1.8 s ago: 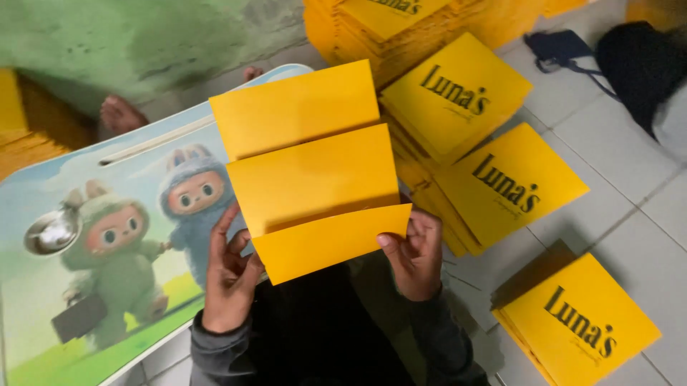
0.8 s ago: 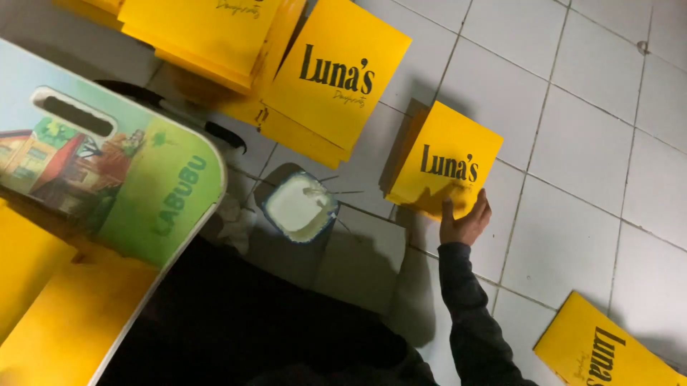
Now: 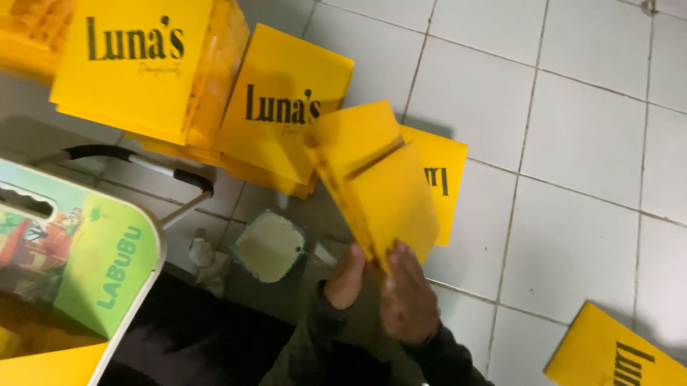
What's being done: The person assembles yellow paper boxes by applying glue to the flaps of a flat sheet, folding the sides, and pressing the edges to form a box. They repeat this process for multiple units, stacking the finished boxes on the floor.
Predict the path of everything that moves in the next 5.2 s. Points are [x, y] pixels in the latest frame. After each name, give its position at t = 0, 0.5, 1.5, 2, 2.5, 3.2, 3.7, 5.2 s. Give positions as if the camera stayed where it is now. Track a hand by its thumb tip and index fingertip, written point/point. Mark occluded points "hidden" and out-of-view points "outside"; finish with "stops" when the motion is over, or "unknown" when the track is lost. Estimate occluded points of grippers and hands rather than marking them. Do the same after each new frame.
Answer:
yellow paper box blank with white inside: [38, 354] [38, 354] [38, 354] [38, 354] [38, 354] [51, 360] [63, 358] [30, 381]
bunch of folded yellow Luna's boxes: [376, 188] [325, 206] [415, 185] [418, 196] [383, 224] stops
left hand: [362, 252]/[368, 222] [272, 268]/[310, 239] [382, 224]/[372, 193] [401, 247]/[377, 210] outside outside outside outside
right hand: [388, 285]/[394, 266] [318, 322]/[310, 279] [425, 231]/[452, 228] [427, 241]/[466, 226] outside/[5, 385] outside outside/[59, 330] [372, 264]/[376, 260]

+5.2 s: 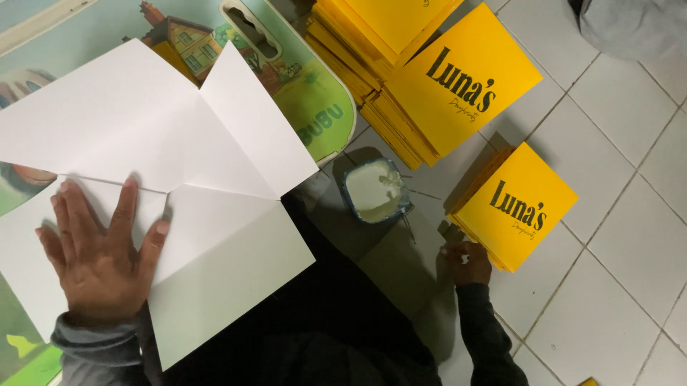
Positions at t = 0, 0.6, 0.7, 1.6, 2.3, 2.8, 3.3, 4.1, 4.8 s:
yellow paper box blank with white inside: [166, 198] [168, 195] [168, 196] [207, 199] [219, 195] [209, 199] [214, 196] [220, 190] [209, 193]
grey cardboard insert: hidden hidden hidden [159, 207] [178, 203] [172, 202] [171, 199] [174, 202] [174, 193]
left hand: [165, 226]/[127, 183] [166, 226]/[127, 183] [166, 226]/[128, 183] [30, 257]/[14, 221] [133, 236]/[108, 219] [137, 230]/[112, 214] [123, 236]/[111, 213] [123, 247]/[113, 213] [196, 214]/[193, 185]
right hand: [445, 251]/[449, 249] [459, 248]/[463, 244] [471, 250]/[471, 243] [234, 203]/[212, 176] [252, 200]/[232, 150] [234, 200]/[206, 145] [238, 194]/[208, 141] [247, 194]/[213, 145] [255, 198]/[216, 144]

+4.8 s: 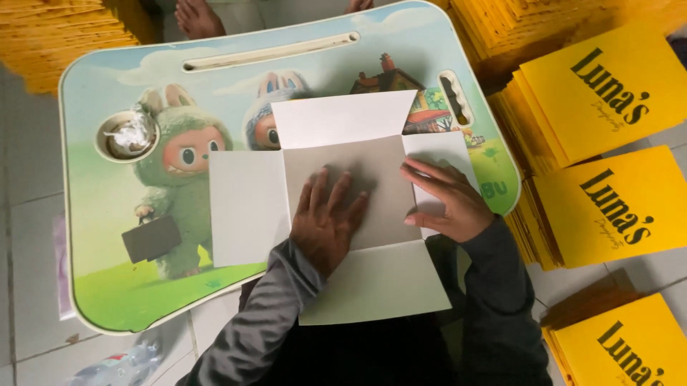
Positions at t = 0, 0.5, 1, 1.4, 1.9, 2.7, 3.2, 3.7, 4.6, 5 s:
thin glue applicator stick: hidden hidden [506, 291] [506, 291] [516, 287] [486, 262] [490, 262] [464, 233] [469, 229] [485, 222]
left hand: [359, 215]/[367, 192] [378, 220]/[395, 197] [385, 214]/[399, 182] [387, 206]/[396, 180] [390, 206]/[398, 180] [397, 206]/[415, 181] stops
right hand: [407, 222]/[401, 169] [496, 241]/[496, 220] [527, 313]/[541, 303] [505, 321]/[507, 320] [503, 309]/[509, 290] [491, 260]/[489, 258] [502, 265]/[499, 263] [481, 240]/[482, 233] [478, 243]/[479, 231] [496, 231]/[496, 223]

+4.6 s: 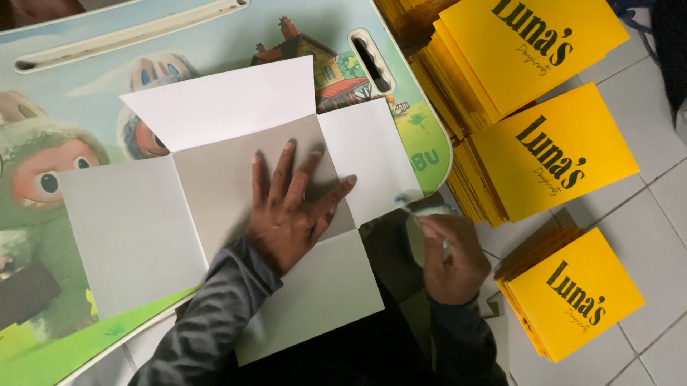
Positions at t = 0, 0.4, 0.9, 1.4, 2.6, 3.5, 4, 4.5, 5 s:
thin glue applicator stick: [415, 214] [432, 204] [417, 154] [411, 128] [437, 237] [477, 182] [390, 97] [396, 96] [347, 106]
right hand: [426, 230]/[425, 219] [443, 215]/[441, 207] [427, 161]/[424, 155] [419, 132]/[414, 126] [438, 243]/[437, 235] [511, 183]/[503, 185] [398, 90]/[397, 90] [401, 88]/[403, 88] [352, 92]/[351, 95]

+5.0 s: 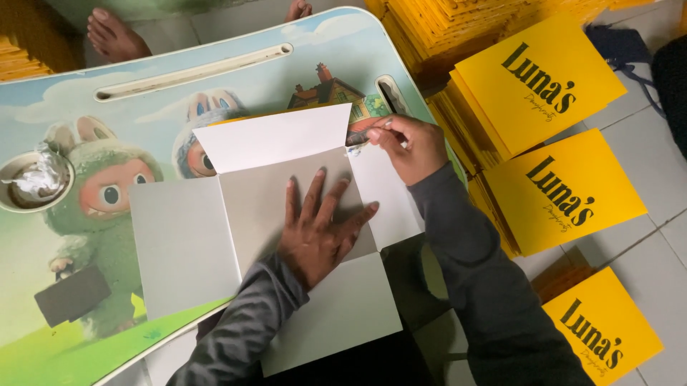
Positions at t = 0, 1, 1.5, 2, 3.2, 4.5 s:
grey cardboard insert: [299, 218] [297, 219] [302, 225] [250, 213] [259, 205] [273, 195]
thin glue applicator stick: [369, 142] [469, 243] [419, 292] [351, 182] [450, 265] [290, 178]
left hand: [357, 228]/[376, 205] [356, 229]/[363, 192] [305, 210]/[312, 183] [320, 223]/[319, 187] [341, 249]/[319, 184] [339, 244]/[326, 198]
right hand: [376, 131]/[374, 133] [501, 230]/[486, 239] [440, 262]/[424, 268] [361, 151]/[362, 161] [452, 268]/[452, 262] [315, 160]/[311, 159]

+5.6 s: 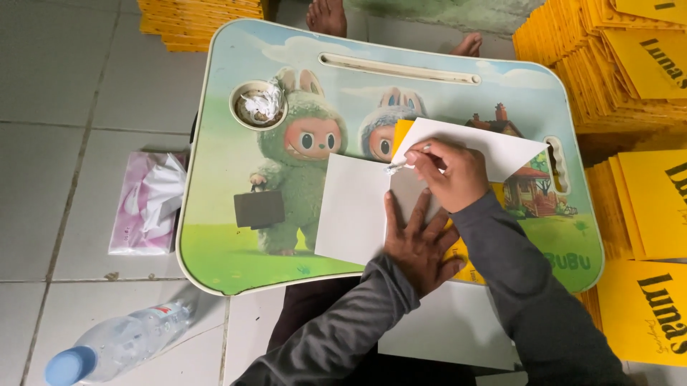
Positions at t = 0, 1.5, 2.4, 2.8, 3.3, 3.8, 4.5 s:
yellow paper box blank with white inside: [440, 225] [447, 212] [443, 221] [442, 226] [444, 216] [444, 217] [443, 227]
grey cardboard insert: [408, 198] [430, 185] [422, 190] [415, 192] [426, 191] [426, 190] [418, 194]
thin glue applicator stick: [406, 162] [343, 193] [351, 237] [613, 287] [548, 329] [541, 321] [558, 335]
left hand: [461, 264]/[458, 225] [465, 230]/[467, 202] [384, 225]/[406, 198] [465, 255]/[461, 210] [461, 259]/[452, 212] [462, 259]/[452, 211] [466, 259]/[465, 215]
right hand: [409, 157]/[407, 155] [348, 184]/[342, 189] [372, 237]/[360, 235] [652, 311]/[647, 300] [545, 333]/[544, 325] [549, 329]/[546, 324] [585, 349]/[579, 346]

